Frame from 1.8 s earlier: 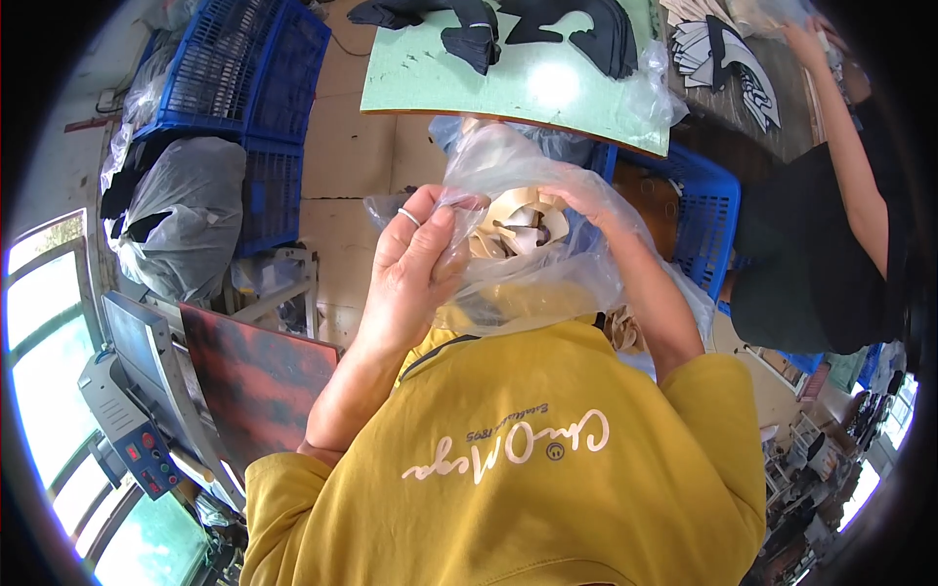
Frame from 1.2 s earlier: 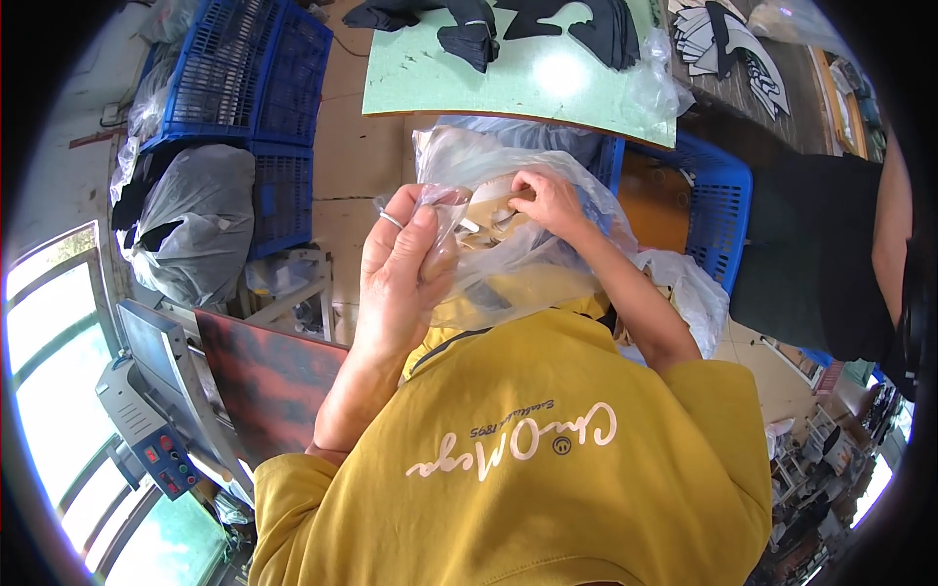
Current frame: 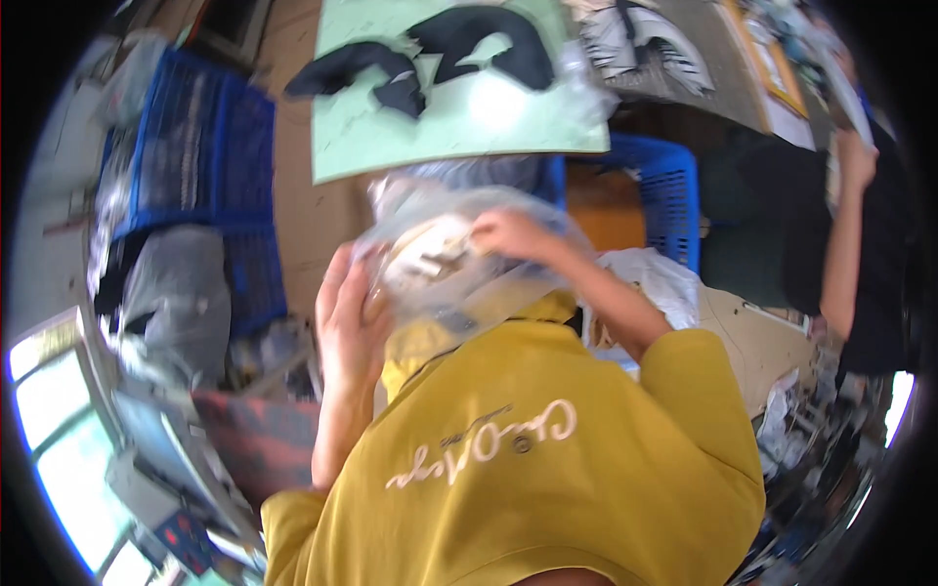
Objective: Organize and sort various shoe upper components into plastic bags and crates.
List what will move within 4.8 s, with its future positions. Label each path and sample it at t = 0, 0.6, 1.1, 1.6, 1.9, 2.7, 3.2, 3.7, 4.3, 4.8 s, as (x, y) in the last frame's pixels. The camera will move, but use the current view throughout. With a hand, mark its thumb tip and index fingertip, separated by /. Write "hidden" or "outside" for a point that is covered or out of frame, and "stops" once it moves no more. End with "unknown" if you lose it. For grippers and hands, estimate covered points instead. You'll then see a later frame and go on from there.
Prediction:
clear plastic bag of cream pieces: (447, 261) (441, 243) (433, 249) (448, 241) stops
white curved lining piece: (447, 234) (624, 77) (584, 75) (481, 126) (472, 118) (448, 133) (430, 68) (420, 197) (439, 214) (441, 170)
tan backing paper: hidden (592, 135) (564, 96) (421, 194) (420, 182) (434, 147) (428, 102) (442, 148) (464, 224) (457, 209)
single black curved shoe upper: hidden hidden hidden hidden hidden (475, 26) (479, 17) (456, 39) (414, 104) (419, 101)
tied bundle of black shoe uppers: (363, 62) (363, 62) (363, 62) (363, 62) (363, 62) (363, 62) (342, 40) stops
stack of black shoe uppers: (487, 29) (487, 29) (487, 29) (487, 29) (487, 29) (468, 30) (456, 17) (466, 18) stops
left hand: (357, 260)/(372, 242) (370, 253)/(381, 247) (422, 273)/(418, 266) (426, 147)/(477, 143) (381, 125)/(439, 129) (417, 125)/(428, 114) (404, 71)/(416, 59) (407, 203)/(414, 187) (429, 239)/(435, 213) (422, 204)/(429, 200)
right hand: (474, 244)/(470, 239) (625, 83)/(618, 80) (606, 111)/(604, 101) (561, 169)/(555, 153) (560, 159)/(555, 149) (507, 60)/(522, 39) (514, 28)/(524, 21) (455, 37)/(455, 33) (472, 104)/(473, 89) (473, 162)/(474, 177)

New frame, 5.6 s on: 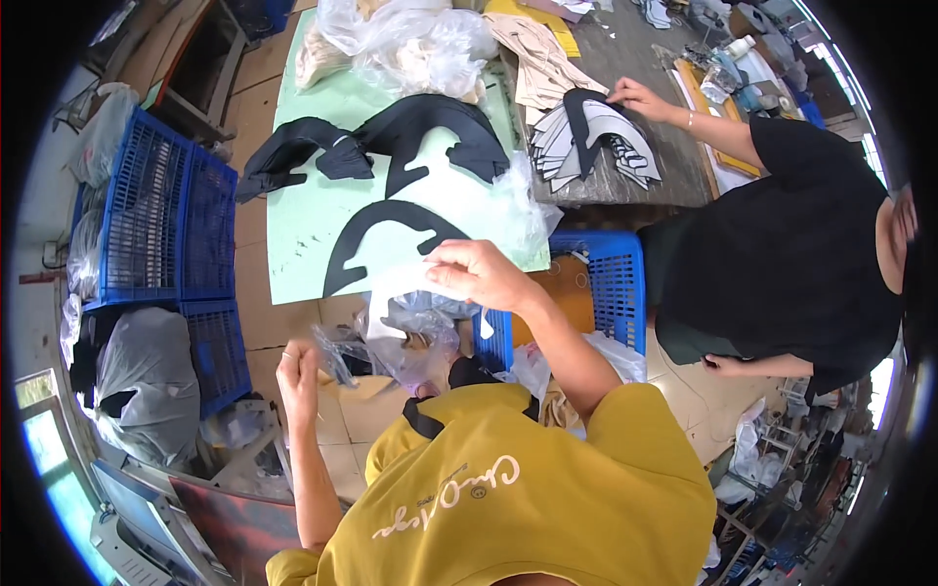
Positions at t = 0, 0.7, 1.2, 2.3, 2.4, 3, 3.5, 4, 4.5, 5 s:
white curved lining piece: (418, 277) (401, 271) (376, 214) (379, 213) (377, 213) (376, 213) (378, 213) (375, 213) (367, 217) (364, 220)
tan backing paper: (359, 385) (353, 393) (293, 308) (295, 310) (352, 324) (321, 278) (330, 291) (330, 290) (329, 292) (325, 309)
left hand: (312, 354)/(315, 357) (371, 326)/(374, 321) (332, 248)/(336, 243) (332, 259)/(350, 242) (331, 261)/(347, 243) (332, 260)/(348, 243) (333, 276)/(349, 247) (337, 277)/(349, 247) (333, 278)/(344, 249) (331, 279)/(336, 271)
right hand: (430, 273)/(425, 272) (432, 265)/(429, 265) (416, 210)/(417, 206) (447, 219)/(448, 215) (447, 222)/(448, 215) (444, 219)/(447, 212) (442, 219)/(448, 211) (436, 211)/(437, 203) (391, 219)/(381, 210) (384, 220)/(383, 208)

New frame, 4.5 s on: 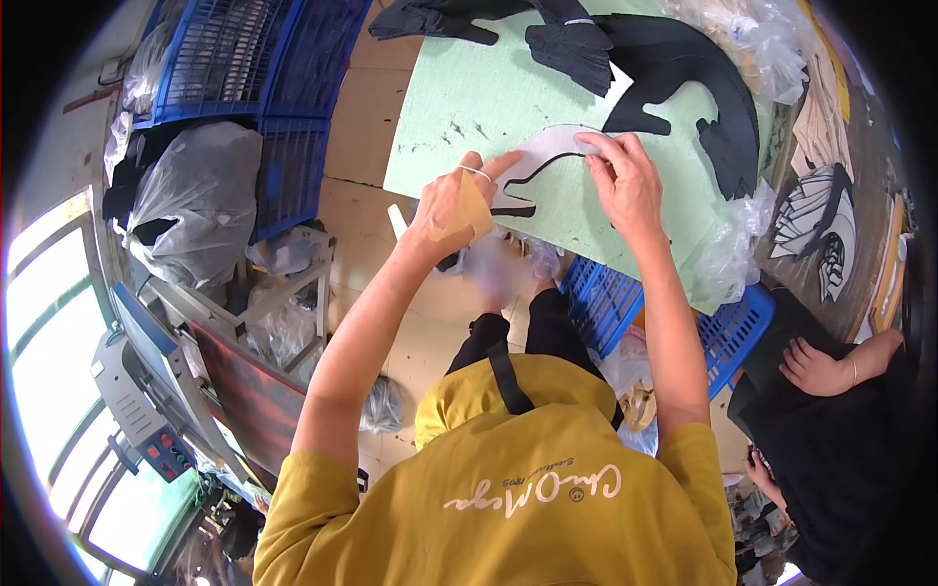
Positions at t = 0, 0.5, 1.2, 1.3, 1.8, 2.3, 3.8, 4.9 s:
white curved lining piece: (560, 139) (553, 141) (570, 140) (578, 141) (588, 141) (587, 141) (560, 137) (580, 137)
tan backing paper: (466, 209) (451, 226) (484, 244) (484, 242) (478, 234) (481, 236) (380, 275) (425, 320)
left hand: (479, 194)/(508, 162) (474, 192)/(485, 184) (486, 215)/(530, 167) (486, 214)/(530, 167) (487, 205)/(527, 161) (486, 206)/(526, 161) (450, 253)/(477, 194) (491, 312)/(524, 269)
right hand: (590, 160)/(583, 142) (579, 154)/(584, 139) (607, 178)/(610, 159) (638, 198)/(640, 181) (642, 222)/(650, 210) (615, 220)/(646, 192) (544, 203)/(576, 142) (635, 256)/(633, 240)

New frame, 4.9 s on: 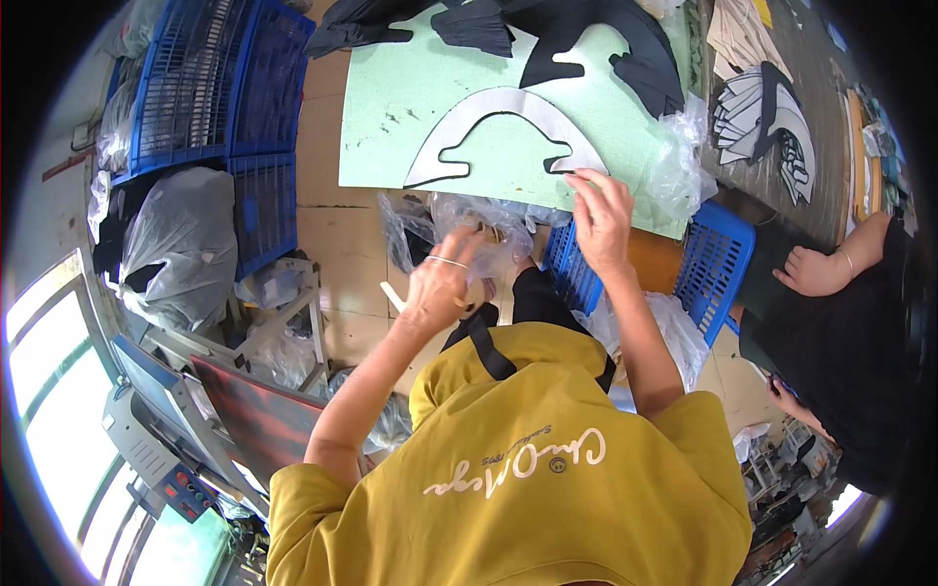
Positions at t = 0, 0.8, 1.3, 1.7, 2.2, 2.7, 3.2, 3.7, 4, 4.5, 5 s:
white curved lining piece: (501, 100) (504, 101) (486, 101) (476, 105) (473, 105) (478, 104) (498, 100) (505, 99) stops
tan backing paper: (396, 297) (457, 236) (421, 243) (370, 276) (363, 295) (361, 267) (368, 258) (431, 254) (459, 216) (459, 222) (469, 222)
left hand: (458, 279)/(479, 230) (526, 220)/(551, 171) (488, 232)/(502, 170) (419, 234)/(423, 179) (409, 251)/(398, 197) (414, 234)/(421, 177) (423, 217)/(441, 174) (500, 227)/(523, 186) (531, 198)/(561, 154) (533, 211)/(557, 166) (539, 202)/(558, 163)
right hand: (581, 195)/(574, 179) (571, 160)/(564, 135) (514, 131)/(503, 104) (512, 133)/(498, 105) (512, 133)/(498, 104) (517, 129)/(504, 107) (584, 168)/(581, 157) (564, 178)/(560, 168) (565, 184)/(563, 172) (598, 201)/(594, 188) (592, 187)/(591, 174)

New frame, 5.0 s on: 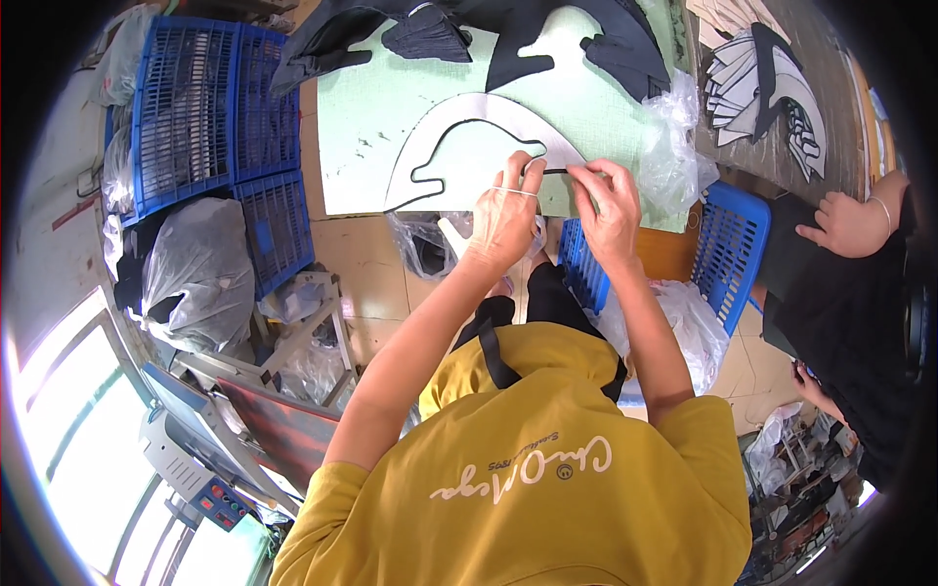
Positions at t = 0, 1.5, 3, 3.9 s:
white curved lining piece: (478, 107) (476, 113) (482, 108) (451, 106)
left hand: (525, 206)/(540, 163) (516, 197)/(526, 172) (497, 221)/(518, 173) (434, 307)/(438, 290)
right hand: (579, 185)/(576, 172) (559, 199)/(552, 185) (559, 197)/(555, 172) (485, 99)/(488, 81)

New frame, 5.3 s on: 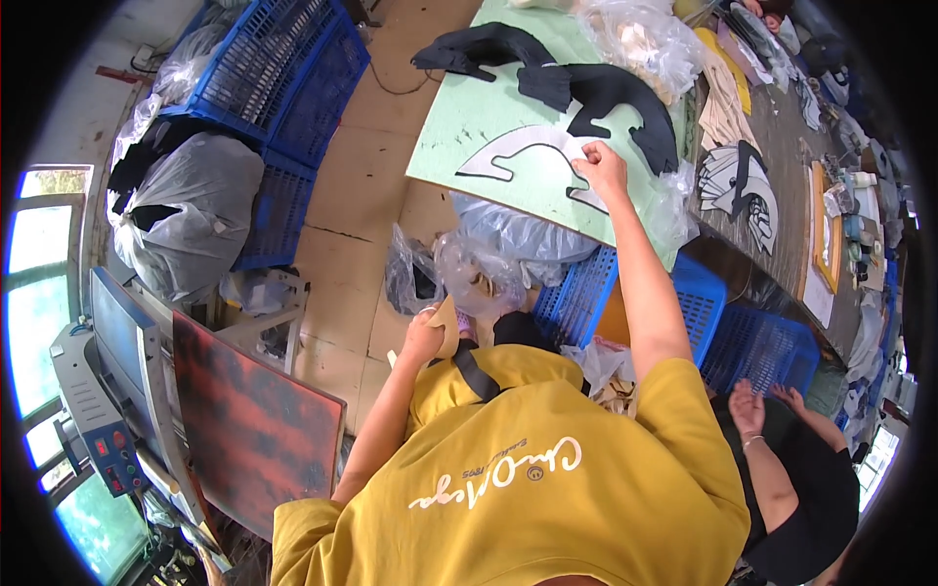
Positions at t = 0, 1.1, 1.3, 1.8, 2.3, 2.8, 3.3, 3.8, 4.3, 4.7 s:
white curved lining piece: (539, 135) (455, 262) (460, 282) (475, 276) (476, 266) (482, 259) (486, 256) (479, 235) (508, 230) (521, 272)
tan backing paper: (444, 325) (438, 305) (440, 317) (453, 310) (454, 301) (460, 295) (469, 293) (473, 289) (436, 325) (411, 336)
single black curved shoe upper: (539, 142) (530, 135) (527, 133) (542, 131) (575, 117) (630, 98) (615, 83) (618, 93) stops
left hand: (436, 323)/(447, 309) (467, 284)/(464, 267) (471, 299)/(463, 279) (482, 294)/(475, 274) (484, 287)/(480, 269) (488, 283)/(486, 262) (499, 274)/(487, 256) (497, 270)/(486, 248) (449, 308)/(448, 283) (429, 311)/(434, 295)
right hand: (573, 161)/(583, 152) (568, 161)/(581, 150) (561, 168)/(570, 159) (581, 162)/(575, 148) (607, 153)/(599, 132) (658, 124)/(653, 108) (627, 122)/(621, 103) (584, 146)/(580, 133) (518, 242)/(511, 241) (525, 282)/(522, 259)

